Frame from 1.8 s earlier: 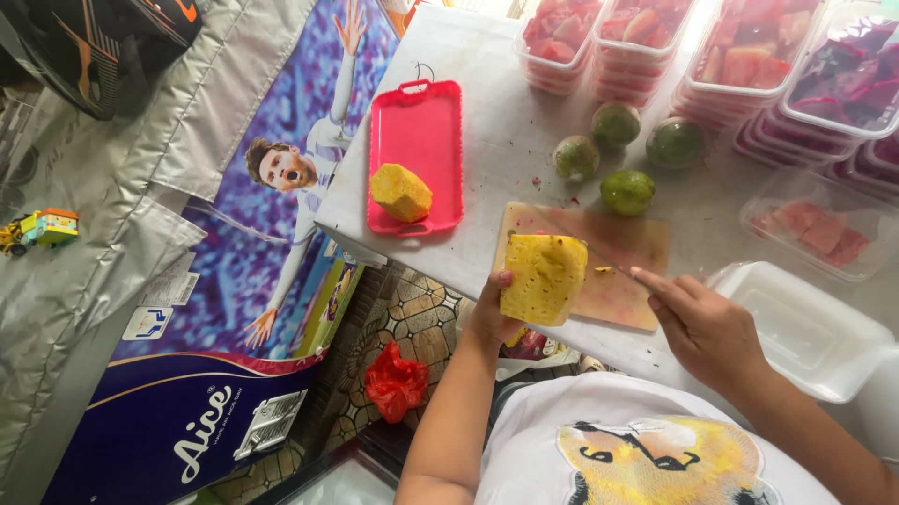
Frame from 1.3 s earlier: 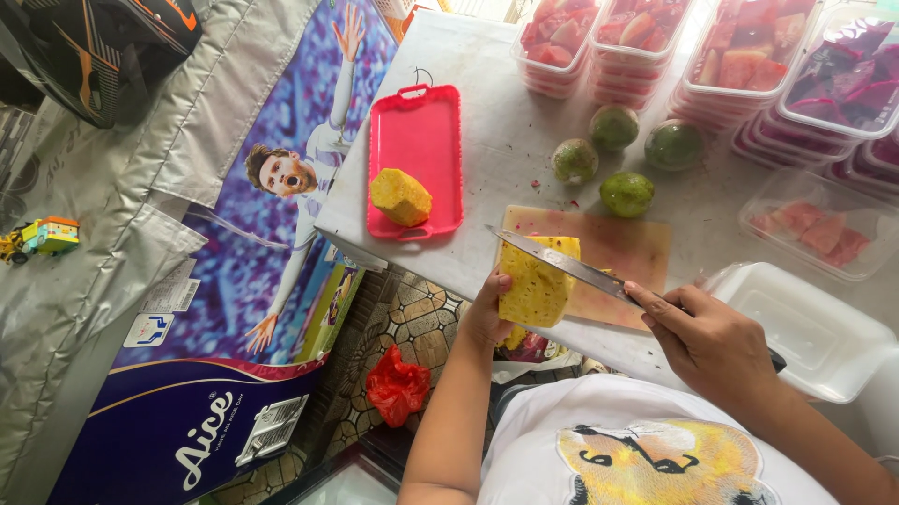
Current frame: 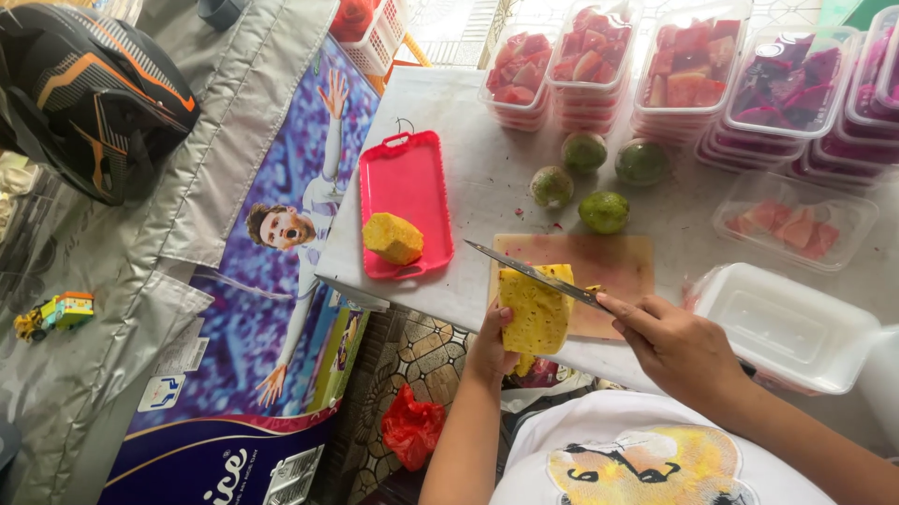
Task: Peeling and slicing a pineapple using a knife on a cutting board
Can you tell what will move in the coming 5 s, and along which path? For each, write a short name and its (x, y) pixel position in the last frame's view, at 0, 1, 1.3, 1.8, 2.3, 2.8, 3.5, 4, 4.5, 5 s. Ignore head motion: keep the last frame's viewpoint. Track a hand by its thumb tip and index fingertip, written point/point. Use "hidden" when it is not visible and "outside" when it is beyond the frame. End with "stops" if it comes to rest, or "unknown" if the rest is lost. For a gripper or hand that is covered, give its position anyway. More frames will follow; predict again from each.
large peeled yellow pineapple: (535, 309) (534, 325) (536, 325) (561, 325) (542, 307) (516, 306) (564, 286) (554, 284) (570, 279) (531, 286)
chef's knife with black handle: (593, 300) (622, 313) (628, 314) (625, 303) (631, 310) (632, 288) (623, 257) (627, 252) stops
left hand: (511, 311)/(532, 285) (511, 325)/(537, 294) (509, 321)/(536, 288) (538, 319)/(568, 287) (537, 303)/(531, 274) (483, 306)/(520, 280) (552, 286)/(543, 254) (504, 269)/(535, 238) (523, 258)/(547, 241) (486, 284)/(532, 252)
right hand: (622, 326)/(600, 294) (641, 307)/(615, 313) (644, 308)/(618, 319) (636, 294)/(612, 300) (636, 302)/(633, 315) (638, 294)/(633, 286) (605, 275)/(607, 265) (606, 272)/(605, 255) (612, 275)/(620, 261) (630, 299)/(638, 301)

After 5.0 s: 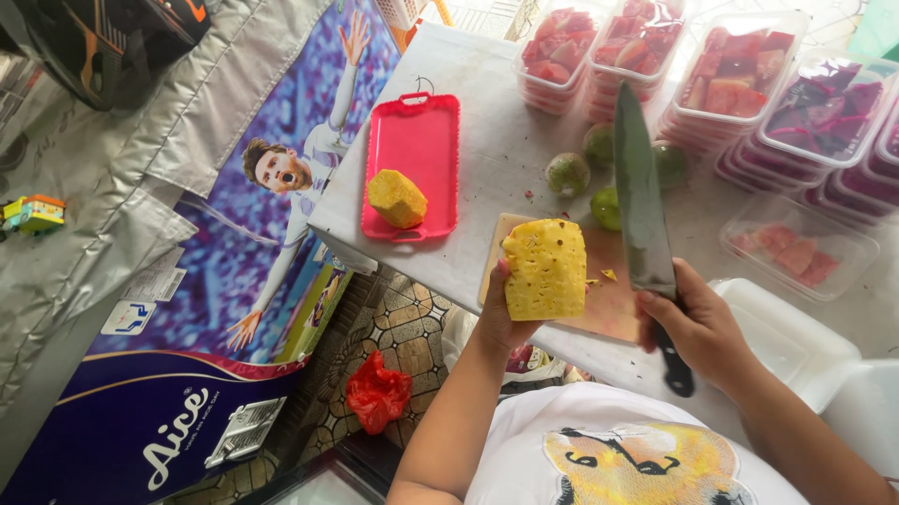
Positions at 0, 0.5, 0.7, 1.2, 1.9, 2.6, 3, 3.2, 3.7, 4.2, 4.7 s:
large peeled yellow pineapple: (545, 269) (544, 272) (535, 270) (527, 267) (553, 291) (552, 292) (545, 284) (547, 288) (546, 288) (555, 297) (555, 295)
chef's knife with black handle: (649, 250) (655, 304) (636, 303) (627, 307) (609, 303) (652, 298) (649, 307) (648, 307) (649, 306) (632, 301) (635, 307)
left hand: (501, 259)/(550, 235) (504, 268)/(542, 248) (493, 273)/(541, 241) (497, 275)/(519, 252) (526, 295)/(552, 278) (515, 286)/(557, 254) (509, 277)/(552, 251) (513, 282)/(551, 254) (513, 278)/(551, 258) (528, 285)/(563, 271) (534, 282)/(563, 276)
right hand: (643, 298)/(650, 300) (675, 335)/(667, 311) (672, 341)/(654, 312) (670, 349)/(652, 320) (631, 337)/(621, 310) (686, 317)/(664, 308) (683, 317)/(659, 316) (682, 314)/(661, 313) (681, 316)/(659, 315) (661, 313)/(639, 304) (652, 302)/(629, 297)

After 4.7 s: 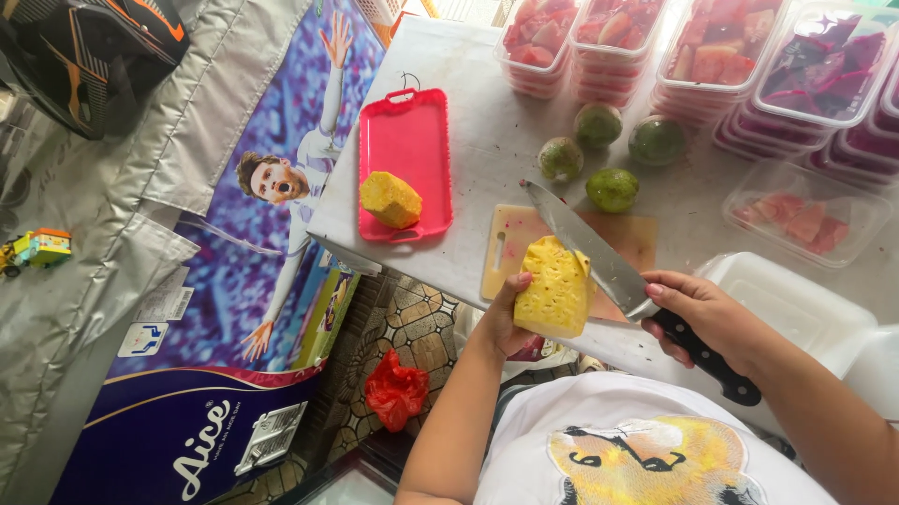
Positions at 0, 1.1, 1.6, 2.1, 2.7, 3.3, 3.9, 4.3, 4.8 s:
large peeled yellow pineapple: (552, 288) (525, 282) (547, 294) (540, 290) (531, 296) (551, 304) (557, 296) (548, 287) (536, 287)
chef's knife with black handle: (634, 295) (617, 296) (596, 282) (617, 288) (639, 300) (633, 297) (638, 293) (634, 302) (640, 272)
left hand: (529, 277)/(559, 267) (491, 286)/(526, 261) (518, 297)/(542, 269) (511, 291)/(540, 269) (496, 292)/(543, 246) (518, 295)/(556, 280) (540, 292)/(559, 269) (540, 285)/(547, 263) (498, 283)/(549, 260)
right hand: (650, 288)/(627, 284) (654, 327)/(626, 291) (628, 318)/(607, 280) (657, 316)/(631, 289) (663, 297)/(632, 298) (650, 292)/(624, 296) (647, 288)/(629, 290) (639, 294)/(648, 304) (630, 285)/(634, 275)

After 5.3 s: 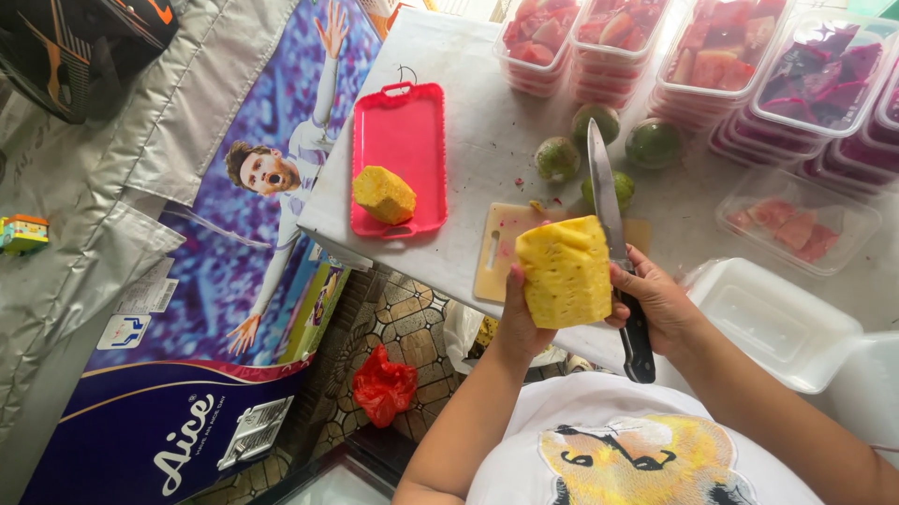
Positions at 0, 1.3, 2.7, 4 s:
large peeled yellow pineapple: (565, 272) (556, 266) (511, 268) (566, 298)
chef's knife with black handle: (615, 252) (620, 233) (625, 290) (603, 282)
left hand: (506, 255)/(555, 231) (508, 248)/(553, 235) (489, 272)/(496, 235) (548, 295)/(558, 263)
right hand: (610, 268)/(606, 250) (601, 291)/(614, 259) (669, 319)/(635, 284) (625, 313)/(607, 272)

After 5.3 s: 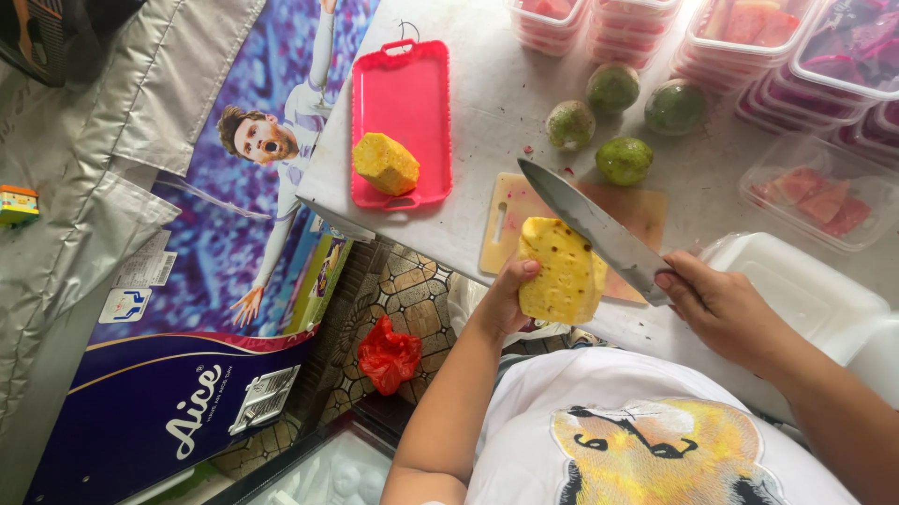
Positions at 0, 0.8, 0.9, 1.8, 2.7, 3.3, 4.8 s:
large peeled yellow pineapple: (562, 271) (580, 284) (580, 283) (591, 281) (564, 269) (580, 267) (543, 275)
chef's knife with black handle: (643, 271) (648, 271) (648, 272) (648, 265) (639, 245) (662, 252) (622, 262)
left hand: (536, 265)/(565, 243) (559, 273)/(584, 250) (559, 271)/(588, 250) (578, 268)/(596, 249) (551, 261)/(566, 246) (563, 259)/(581, 237) (513, 273)/(543, 227)
right hand: (666, 282)/(672, 295) (658, 274)/(661, 296) (659, 275)/(661, 295) (658, 265)/(653, 284) (647, 268)/(651, 264) (673, 280)/(672, 262) (653, 288)/(632, 259)

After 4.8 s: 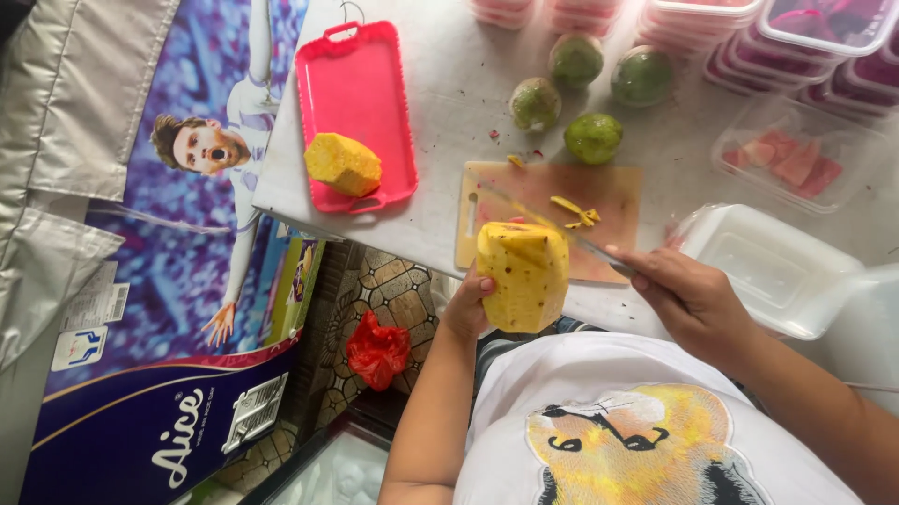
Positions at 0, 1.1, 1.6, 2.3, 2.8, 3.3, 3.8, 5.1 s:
large peeled yellow pineapple: (523, 275) (547, 269) (530, 266) (547, 279) (534, 268) (506, 262) (497, 258) (487, 260)
chef's knife with black handle: (604, 257) (603, 251) (620, 266) (621, 266) (622, 265) (607, 245) (593, 262) (599, 266)
left hand: (491, 277)/(518, 223) (524, 270)/(540, 223) (499, 257)/(532, 212) (518, 272)/(551, 242) (524, 265)/(533, 234) (463, 252)/(527, 224) (451, 251)/(508, 215) (449, 249)/(534, 215)
right hand: (638, 281)/(614, 252) (628, 276)/(605, 244) (649, 267)/(619, 255) (641, 262)/(604, 256) (635, 261)/(612, 263) (626, 270)/(615, 240) (620, 287)/(599, 255) (631, 278)/(599, 255)

